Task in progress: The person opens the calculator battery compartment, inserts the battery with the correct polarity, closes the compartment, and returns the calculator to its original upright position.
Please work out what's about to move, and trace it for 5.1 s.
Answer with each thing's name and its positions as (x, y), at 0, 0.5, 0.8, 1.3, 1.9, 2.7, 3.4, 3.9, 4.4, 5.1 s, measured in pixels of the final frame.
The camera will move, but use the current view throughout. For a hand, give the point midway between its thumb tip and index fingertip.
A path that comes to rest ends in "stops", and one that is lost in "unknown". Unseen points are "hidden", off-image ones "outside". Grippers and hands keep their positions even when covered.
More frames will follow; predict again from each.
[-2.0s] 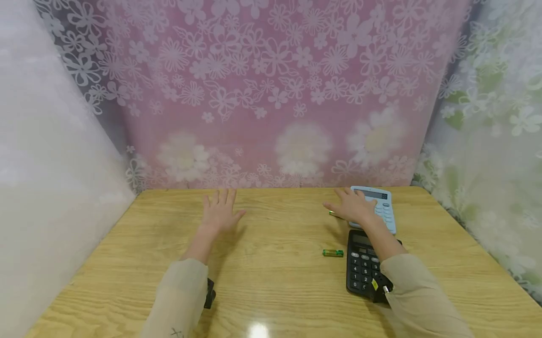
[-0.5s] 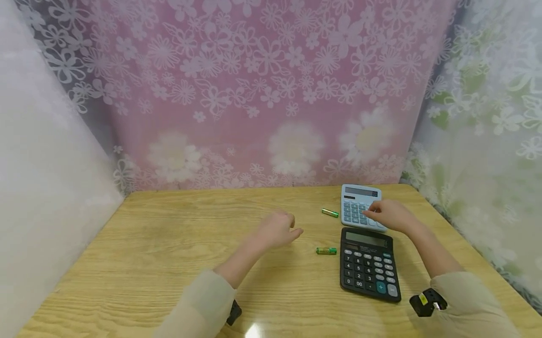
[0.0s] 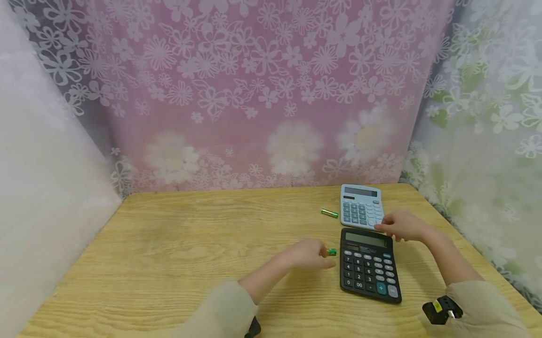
black calculator: (369, 265) (369, 265) (369, 265) (370, 264) (364, 250) (338, 230) (313, 220) (300, 218) (288, 217) (273, 211)
left hand: (334, 262) (347, 267) (349, 270) (351, 272) (343, 259) (316, 232) (290, 220) (277, 216) (265, 215) (251, 214)
right hand: (382, 232) (382, 243) (383, 243) (386, 242) (389, 232) (367, 215) (345, 208) (331, 209) (316, 209) (304, 208)

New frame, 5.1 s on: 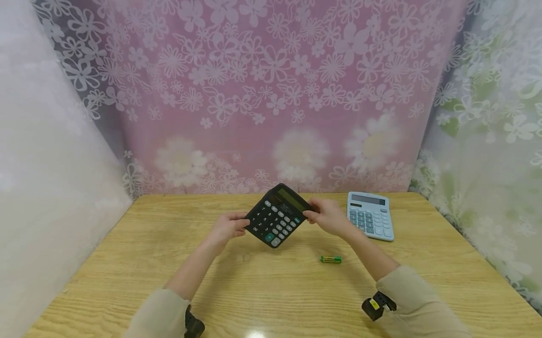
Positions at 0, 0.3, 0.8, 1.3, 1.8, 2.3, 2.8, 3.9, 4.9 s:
black calculator: (278, 216) (275, 213) (275, 217) (279, 222) (274, 228) (267, 233) (266, 240) (263, 246) (263, 248)
black battery cover: hidden hidden hidden hidden hidden (277, 230) (274, 237) (270, 240) (270, 242)
left hand: (256, 219) (255, 219) (258, 229) (256, 231) (252, 231) (251, 236) (250, 247) (251, 256) (253, 250)
right hand: (309, 213) (308, 210) (307, 207) (308, 212) (305, 221) (296, 222) (291, 232) (287, 237) (285, 230)

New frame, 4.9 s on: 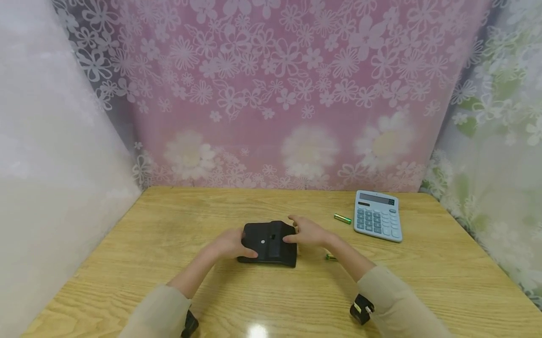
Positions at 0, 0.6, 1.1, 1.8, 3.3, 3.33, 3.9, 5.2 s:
black battery cover: (276, 238) (276, 239) (276, 239) (275, 241) (276, 238) (276, 238) (280, 233) (321, 230)
left hand: (258, 245) (264, 252) stops
right hand: (291, 227) (293, 226) (291, 229) (284, 240) (288, 236) (288, 236) (291, 233) (332, 232)

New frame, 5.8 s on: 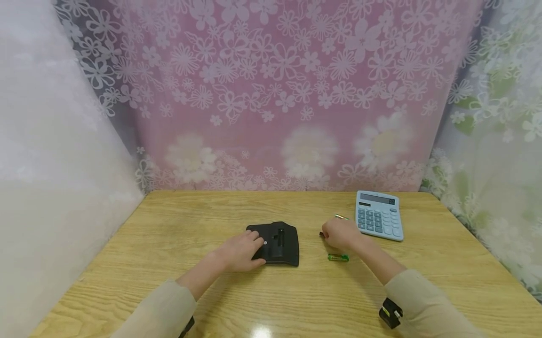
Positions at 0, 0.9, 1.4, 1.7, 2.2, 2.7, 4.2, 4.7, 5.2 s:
green and gold battery: (338, 257) (338, 257) (339, 259) (338, 263) (329, 252) (320, 242) (282, 236) stops
right hand: (334, 236) (332, 240) (334, 257) (338, 261) (336, 254) (320, 237) (286, 226) stops

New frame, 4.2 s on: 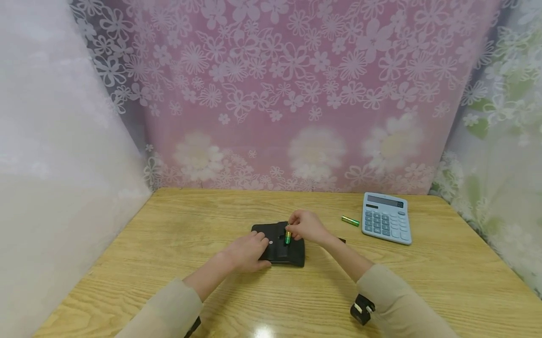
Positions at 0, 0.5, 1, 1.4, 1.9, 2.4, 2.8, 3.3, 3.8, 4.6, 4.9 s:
right hand: (292, 226) (291, 229) (291, 227) (293, 229) (294, 230) (294, 232) (294, 232) (294, 236) (295, 236) (296, 236) (308, 232)

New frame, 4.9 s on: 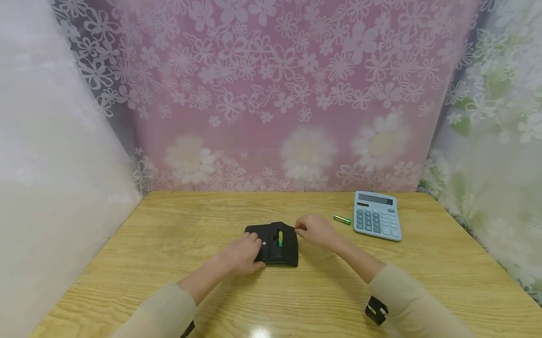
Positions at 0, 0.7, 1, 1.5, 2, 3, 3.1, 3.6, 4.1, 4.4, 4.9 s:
black battery cover: (328, 238) (324, 237) (327, 237) (326, 239) (325, 238) (325, 241) (325, 241) (317, 237) (303, 232) (294, 230) (284, 233)
right hand: (301, 232) (330, 236) (333, 238) (336, 236) (329, 235) (328, 242) (327, 243) (320, 238) (305, 232) (298, 229) (287, 232)

